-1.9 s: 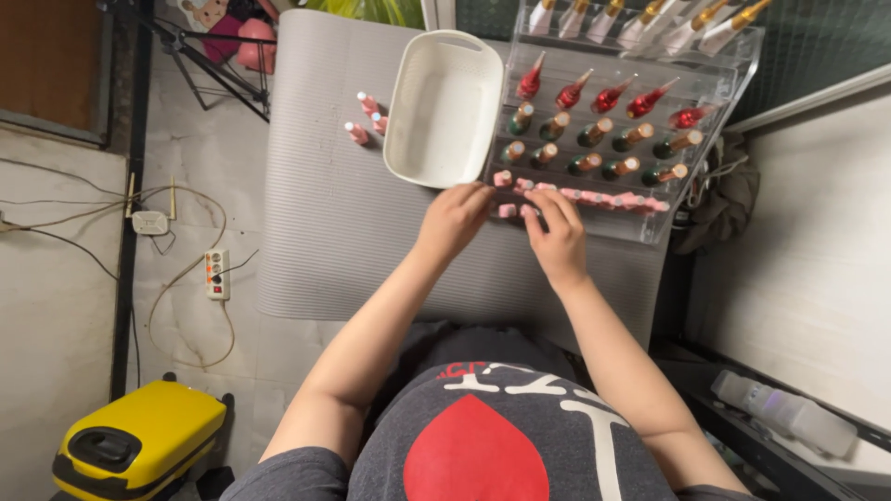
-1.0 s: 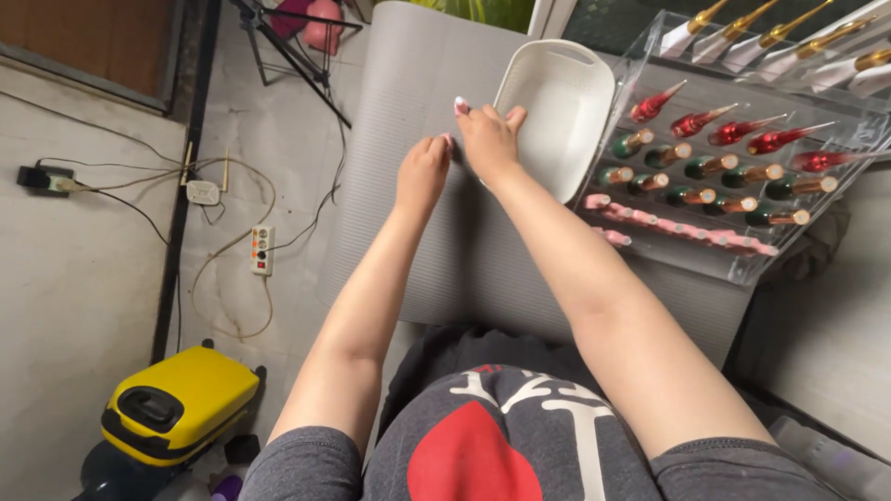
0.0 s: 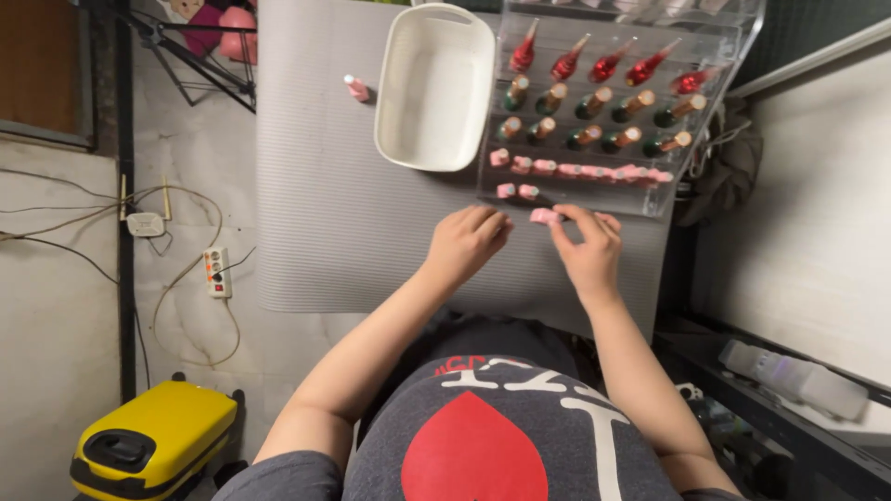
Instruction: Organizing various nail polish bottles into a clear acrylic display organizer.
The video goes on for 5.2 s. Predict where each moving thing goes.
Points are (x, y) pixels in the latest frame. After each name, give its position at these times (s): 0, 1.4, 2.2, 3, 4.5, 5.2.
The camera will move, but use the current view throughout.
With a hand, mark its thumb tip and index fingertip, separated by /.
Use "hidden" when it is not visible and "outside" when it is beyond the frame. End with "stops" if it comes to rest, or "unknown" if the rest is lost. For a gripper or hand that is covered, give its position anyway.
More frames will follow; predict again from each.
pink nail polish bottle: (544, 216) (581, 209) (608, 209) stops
pink nail polish bottle: (356, 89) (351, 98) (366, 125) (624, 208) (628, 199) (628, 199)
left hand: (507, 224)/(502, 217) (366, 125)/(361, 106) (365, 131)/(359, 129) (566, 226)/(573, 192) (524, 259)/(525, 225) (510, 262)/(509, 224)
right hand: (550, 220)/(558, 213) (561, 200)/(569, 189) (508, 209)/(512, 198) (628, 212)/(638, 207) (594, 249)/(605, 228) (574, 259)/(583, 231)

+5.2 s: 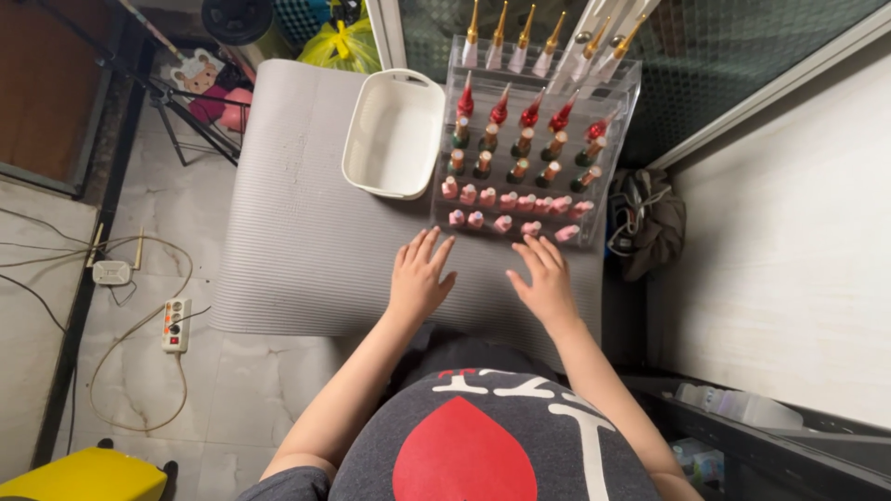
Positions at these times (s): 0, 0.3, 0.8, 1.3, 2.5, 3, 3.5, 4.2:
pink nail polish bottle: (457, 218) (457, 218) (458, 213) (434, 212) (390, 172) (391, 186) stops
green nail polish bottle: (457, 161) (457, 161) (457, 161) (457, 161) (455, 151) (453, 148) (406, 155) (398, 160)
left hand: (453, 273)/(451, 236) (452, 272)/(450, 236) (464, 225)/(468, 208) (430, 216)/(429, 211) (395, 191)/(395, 183) (396, 196)/(397, 187) (399, 199)/(346, 137) (397, 202)/(343, 137)
right hand: (511, 272)/(517, 246) (511, 270)/(518, 244) (502, 260)/(508, 235) (503, 252)/(507, 229) (448, 160)/(450, 139) (453, 148)/(453, 139) (403, 155)/(403, 145) (422, 148)/(418, 142)

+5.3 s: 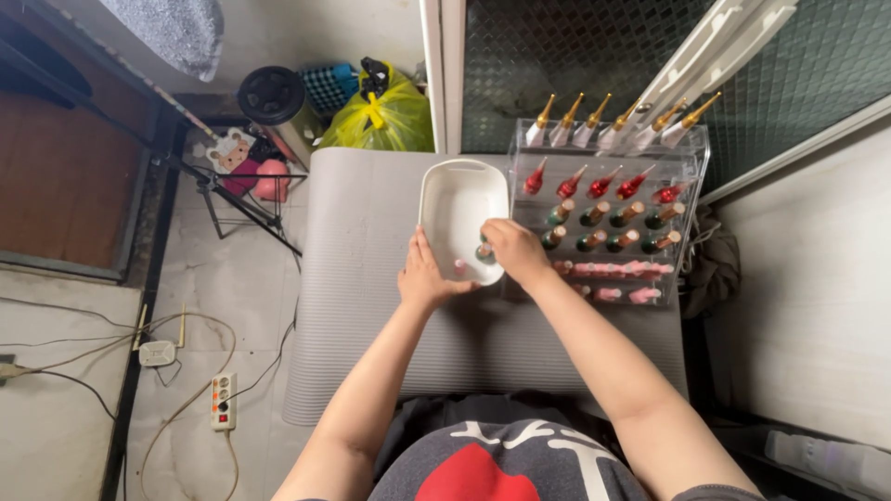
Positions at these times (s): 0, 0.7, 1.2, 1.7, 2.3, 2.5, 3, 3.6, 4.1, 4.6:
red nail polish bottle: (535, 181) (537, 177) (536, 179) (481, 241) (437, 264) stops
pink nail polish bottle: (521, 261) (521, 261) (521, 261) (519, 263) (515, 264) (516, 264) (476, 270) (469, 270) stops
pink nail polish bottle: (540, 267) (540, 267) (540, 267) (540, 267) (540, 267) (540, 267) (540, 267) (536, 268) (491, 264) (479, 269)
left hand: (477, 289)/(414, 227) (478, 288)/(413, 231) (476, 290)/(412, 233) (482, 267)/(460, 229) (442, 256)/(434, 252) (444, 258)/(435, 256) (462, 284)/(421, 237) (465, 291)/(418, 236) stops
right hand: (488, 239)/(485, 231) (529, 175)/(534, 154) (542, 167)/(542, 158) (490, 231)/(495, 226) (511, 263)/(517, 251) (512, 264)/(517, 256) (480, 266)/(479, 258) (536, 265)/(537, 252) (497, 261)/(496, 257) (540, 249)/(541, 239)

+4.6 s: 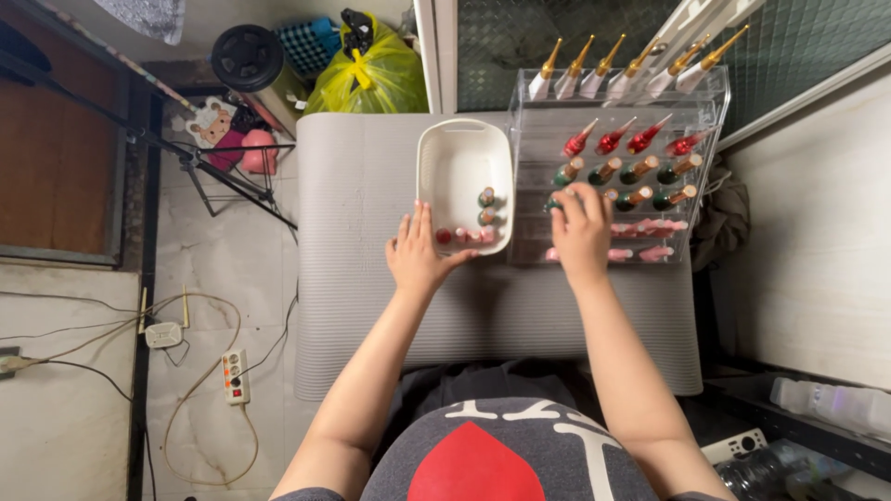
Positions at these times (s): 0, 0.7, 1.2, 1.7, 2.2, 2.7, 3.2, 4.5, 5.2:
pink nail polish bottle: (553, 255) (553, 255) (553, 255) (553, 255) (553, 255) (553, 255) (553, 255) (553, 255) (522, 240)
green nail polish bottle: (557, 202) (524, 204) (478, 223) (480, 234) stops
pink nail polish bottle: (568, 231) (568, 231) (568, 231) (568, 231) (568, 231) (568, 231) (578, 241) (469, 201) (469, 201)
left hand: (475, 257)/(423, 204) (475, 257)/(424, 205) (475, 257)/(423, 205) (479, 255)/(427, 205) (478, 255)/(425, 203) (547, 256)/(550, 234) (567, 242)/(570, 228) (548, 258)/(542, 241) (524, 243)/(512, 243)
right hand: (551, 210)/(552, 199) (529, 206)/(534, 197) (484, 231)/(483, 223) (549, 220)/(551, 213) (603, 243)/(605, 231) (615, 239)/(617, 228) (603, 237)/(608, 239) (609, 240)/(611, 240) (610, 242)/(609, 241)

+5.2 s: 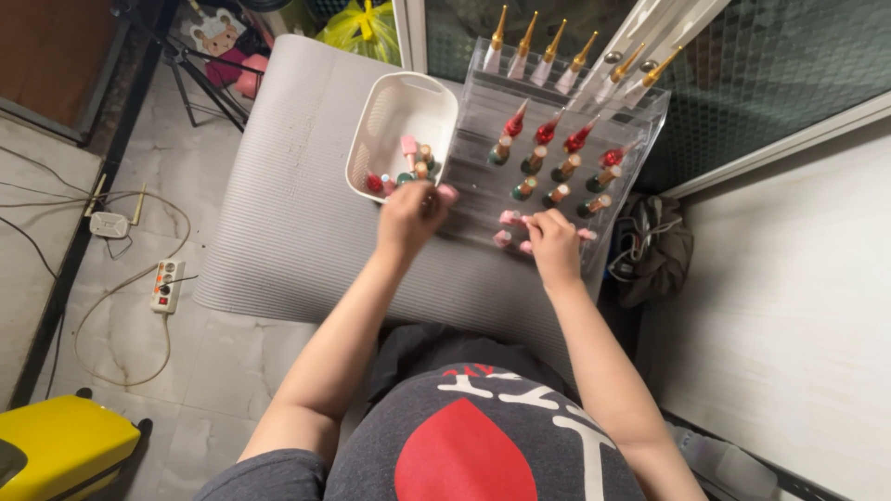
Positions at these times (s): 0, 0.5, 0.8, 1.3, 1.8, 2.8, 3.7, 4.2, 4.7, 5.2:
pink nail polish bottle: (501, 238) (501, 238) (501, 238) (500, 238) (391, 158) (388, 150) hidden hidden hidden hidden
pink nail polish bottle: (445, 193) (400, 169) (387, 153) (387, 153) hidden hidden hidden hidden hidden hidden
green nail polish bottle: (500, 150) (500, 150) (500, 150) (500, 150) (500, 150) (493, 147) (412, 149) stops
red nail polish bottle: (515, 124) (515, 124) (515, 124) (515, 124) (515, 124) (515, 124) (515, 124) (518, 124) (453, 100) (401, 157)
left hand: (445, 195)/(434, 191) (407, 168)/(401, 166) (481, 218)/(480, 204) (501, 238)/(498, 234) (399, 159)/(393, 149) (492, 149)/(492, 136) (421, 119)/(414, 105) (520, 121)/(520, 114) (458, 97)/(445, 85) (406, 150)/(396, 147)
right hand: (531, 223)/(531, 222) (530, 222)/(531, 220) (530, 219)/(531, 218) (529, 219)/(531, 219) (529, 221)/(529, 219) (536, 220)/(530, 221) (530, 216)/(531, 218) (529, 215)/(532, 219) (531, 220)/(531, 213) (517, 218)/(518, 208)

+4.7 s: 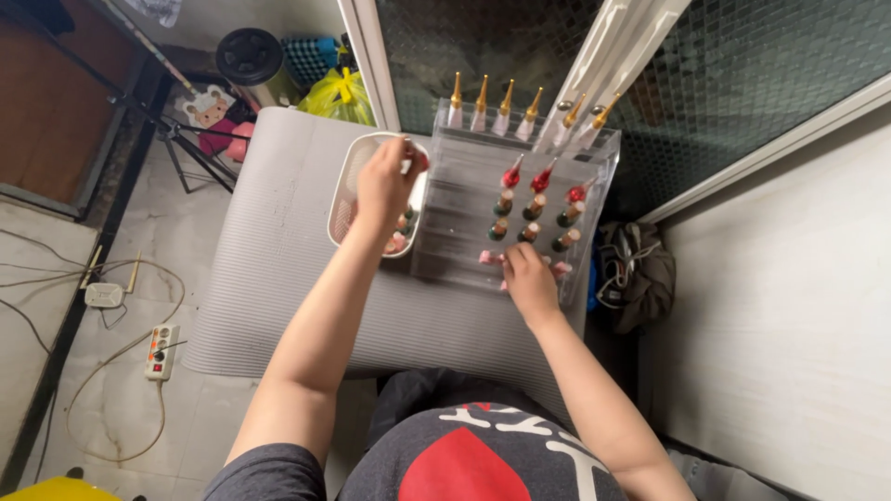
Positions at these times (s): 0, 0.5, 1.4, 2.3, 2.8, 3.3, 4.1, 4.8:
red nail polish bottle: (419, 161) (380, 212) (394, 215) stops
pink nail polish bottle: (489, 257) (489, 259) (489, 253) (399, 217) (379, 221) stops
pink nail polish bottle: hidden hidden (508, 259) (504, 261) (491, 253) (470, 243) (383, 192) hidden
pink nail polish bottle: hidden hidden hidden hidden hidden (517, 266) (522, 261) (410, 188)
left hand: (424, 158)/(411, 149) (384, 206)/(375, 203) (487, 256)/(488, 249) (405, 213)/(400, 196) (479, 263)/(479, 248) (468, 250)/(463, 244) (390, 194)/(382, 193) (472, 245)/(470, 217)
right hand: (507, 263)/(506, 256) (493, 262)/(493, 252) (516, 262)/(513, 258) (510, 261)/(512, 256) (491, 259)/(493, 252) (492, 263)/(495, 247) (521, 257)/(521, 250) (492, 225)/(499, 219)

